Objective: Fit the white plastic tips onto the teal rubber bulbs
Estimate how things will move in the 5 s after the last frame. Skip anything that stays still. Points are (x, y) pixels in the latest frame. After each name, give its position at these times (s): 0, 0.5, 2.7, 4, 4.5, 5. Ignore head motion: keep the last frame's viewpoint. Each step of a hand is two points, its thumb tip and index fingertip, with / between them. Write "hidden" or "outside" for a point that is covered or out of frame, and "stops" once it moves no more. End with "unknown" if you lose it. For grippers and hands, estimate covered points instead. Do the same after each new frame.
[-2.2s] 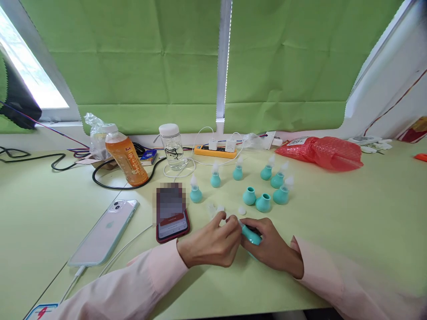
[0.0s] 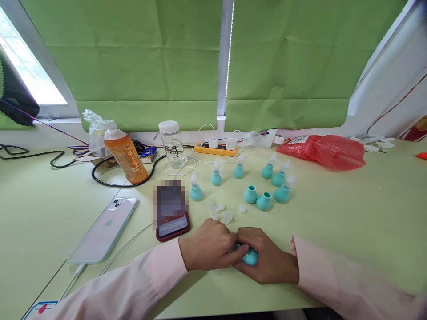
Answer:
teal rubber bulb: (249, 255) (247, 253) (249, 257) (233, 193) stops
teal rubber bulb: (196, 192) (196, 192) (196, 192) (196, 192) (224, 211) (256, 233)
right hand: (235, 259)/(238, 259) (236, 259)/(232, 248) (238, 259)/(239, 257) (232, 192)/(229, 183) (234, 206)/(239, 182) (240, 233)/(237, 220)

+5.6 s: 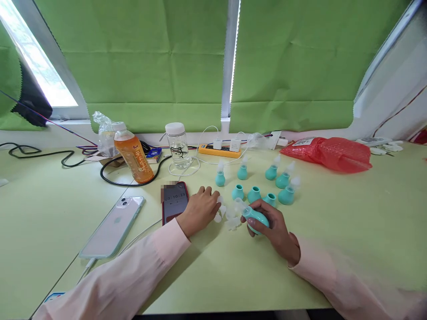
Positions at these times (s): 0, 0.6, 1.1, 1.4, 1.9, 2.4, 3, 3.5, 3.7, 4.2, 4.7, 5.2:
teal rubber bulb: (257, 219) (247, 226) (247, 227) (248, 228) (250, 229) (252, 225) (252, 226) (247, 237) (248, 240) (250, 243) (253, 248) (260, 173)
clear plastic nozzle: (240, 206) (239, 204) (239, 206) (239, 206) (239, 207) (238, 205) (238, 208) (232, 227) (230, 229) (231, 232) (226, 213) (218, 200)
left hand: (220, 204)/(219, 199) (238, 211)/(238, 202) (233, 212)/(239, 209) (232, 216)/(238, 212) (232, 213)/(232, 215) (234, 206)/(233, 210) (221, 203)/(222, 207) (242, 215)/(225, 232) (241, 213)/(224, 229) (244, 216)/(226, 232) (236, 206)/(219, 222) (226, 203)/(224, 198)
right hand: (248, 219)/(252, 217) (246, 215)/(239, 222) (245, 215)/(243, 226) (246, 215)/(243, 226) (243, 215)/(252, 228) (245, 210)/(247, 223) (244, 215)/(245, 223) (237, 238)/(238, 242) (238, 239)/(239, 245) (240, 244)/(245, 253) (246, 253)/(243, 247) (259, 175)/(258, 168)

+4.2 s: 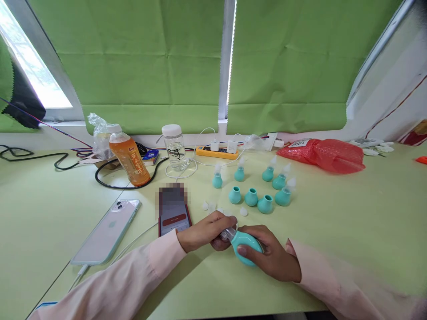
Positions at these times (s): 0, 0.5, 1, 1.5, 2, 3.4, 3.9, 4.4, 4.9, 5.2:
teal rubber bulb: (247, 246) (250, 251) (256, 175) (246, 185) stops
teal rubber bulb: (218, 180) (218, 180) (218, 180) (218, 180) (218, 182) (251, 225) (251, 236) (251, 237) (257, 228) (255, 227)
clear plastic nozzle: (228, 235) (222, 215) (215, 202) hidden hidden hidden hidden hidden hidden hidden
left hand: (241, 218)/(223, 235) (233, 208)/(216, 225) (223, 206)/(221, 200) (219, 206)/(224, 202) (222, 170)/(221, 159) (226, 200)/(229, 191) (236, 220)/(238, 219) (233, 219)/(235, 219) (226, 204)/(226, 206) (223, 205)/(224, 207)
right hand: (237, 247)/(242, 256) (243, 256)/(240, 250) (255, 177)/(254, 170) (246, 182)/(243, 180) (249, 178)/(247, 170) (245, 204)/(241, 212) (245, 211)/(243, 223) (244, 214)/(243, 224) (253, 207)/(249, 211) (243, 218)/(245, 227)

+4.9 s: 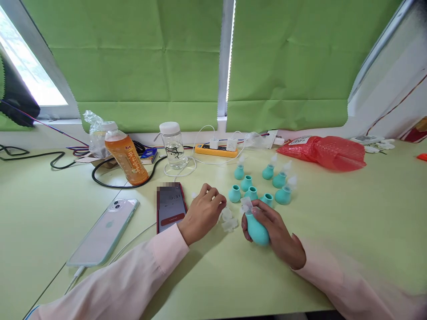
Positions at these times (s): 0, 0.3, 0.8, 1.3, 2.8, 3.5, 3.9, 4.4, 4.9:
teal rubber bulb: (257, 228) (255, 228) (251, 249) (271, 202) (263, 186) stops
teal rubber bulb: (283, 196) (283, 196) (283, 196) hidden (284, 189) (255, 245) (254, 243) (260, 240) (252, 228)
left hand: (225, 204)/(226, 205) (222, 204)/(224, 206) (243, 226)/(235, 255) (235, 216)/(224, 213) (241, 251)/(241, 206) (243, 228)/(229, 246) (246, 228)/(230, 243) (239, 220)/(229, 217) (230, 214)/(234, 202)
right hand: (253, 207)/(249, 211) (243, 218)/(245, 227) (235, 247)/(240, 258) (263, 202)/(259, 198) (289, 188)/(297, 191) (250, 248)/(258, 246) (246, 247)/(255, 246) (245, 241)/(262, 237) (242, 225)/(247, 217)

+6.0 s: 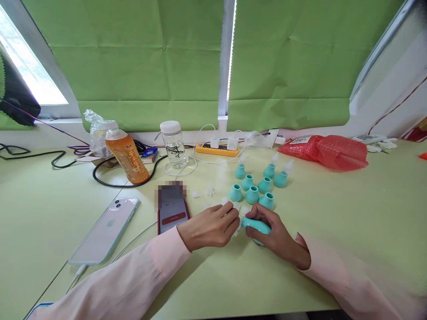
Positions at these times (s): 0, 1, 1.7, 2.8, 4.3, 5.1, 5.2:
teal rubber bulb: (257, 228) (257, 221) (253, 247) (259, 214) (258, 211) stops
teal rubber bulb: (269, 171) (269, 171) (269, 171) (269, 171) (282, 161) (255, 288) (254, 280)
teal rubber bulb: (280, 180) (280, 180) (280, 180) (280, 180) (286, 173) (268, 273) (267, 266)
white plastic tip: hidden hidden hidden hidden (308, 150) (228, 236) (224, 205)
left hand: (235, 224)/(233, 225) (225, 206)/(229, 207) (236, 230)/(224, 252) (213, 204)/(221, 192) (289, 294)/outside (229, 214)/(225, 244) (230, 212)/(225, 225)
right hand: (246, 227)/(253, 223) (246, 225)/(243, 215) (242, 269)/(244, 247) (259, 214)/(257, 210) (286, 159)/(285, 156) (256, 295)/(239, 280) (255, 283)/(241, 268)

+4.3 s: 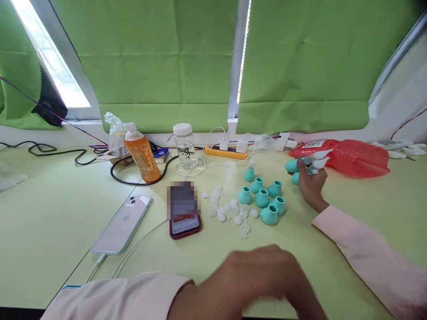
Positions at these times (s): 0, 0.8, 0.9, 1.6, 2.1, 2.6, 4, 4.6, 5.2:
teal rubber bulb: (294, 165) (265, 289) (265, 281) (267, 255) (264, 246) (256, 235) stops
teal rubber bulb: (298, 178) (279, 275) (278, 269) (284, 253) (285, 250) (277, 250) (272, 251) stops
white plastic tip: (323, 155) (238, 237) (235, 206) hidden hidden hidden hidden hidden hidden
left hand: (304, 289)/outside (240, 215)/(235, 244) (241, 213)/(235, 226) (258, 244)/(259, 224) (254, 224)/(260, 219) (246, 221)/(248, 222) (256, 221)/(250, 223) (256, 223)/(254, 226) (249, 221)/(255, 219)
right hand: (298, 163)/(297, 160) (266, 296)/(249, 280) (265, 284)/(251, 269) (256, 252)/(263, 249) (263, 227)/(246, 230) (255, 223)/(250, 228) (254, 233)/(254, 231) (256, 234)/(262, 236) (256, 230)/(257, 231)

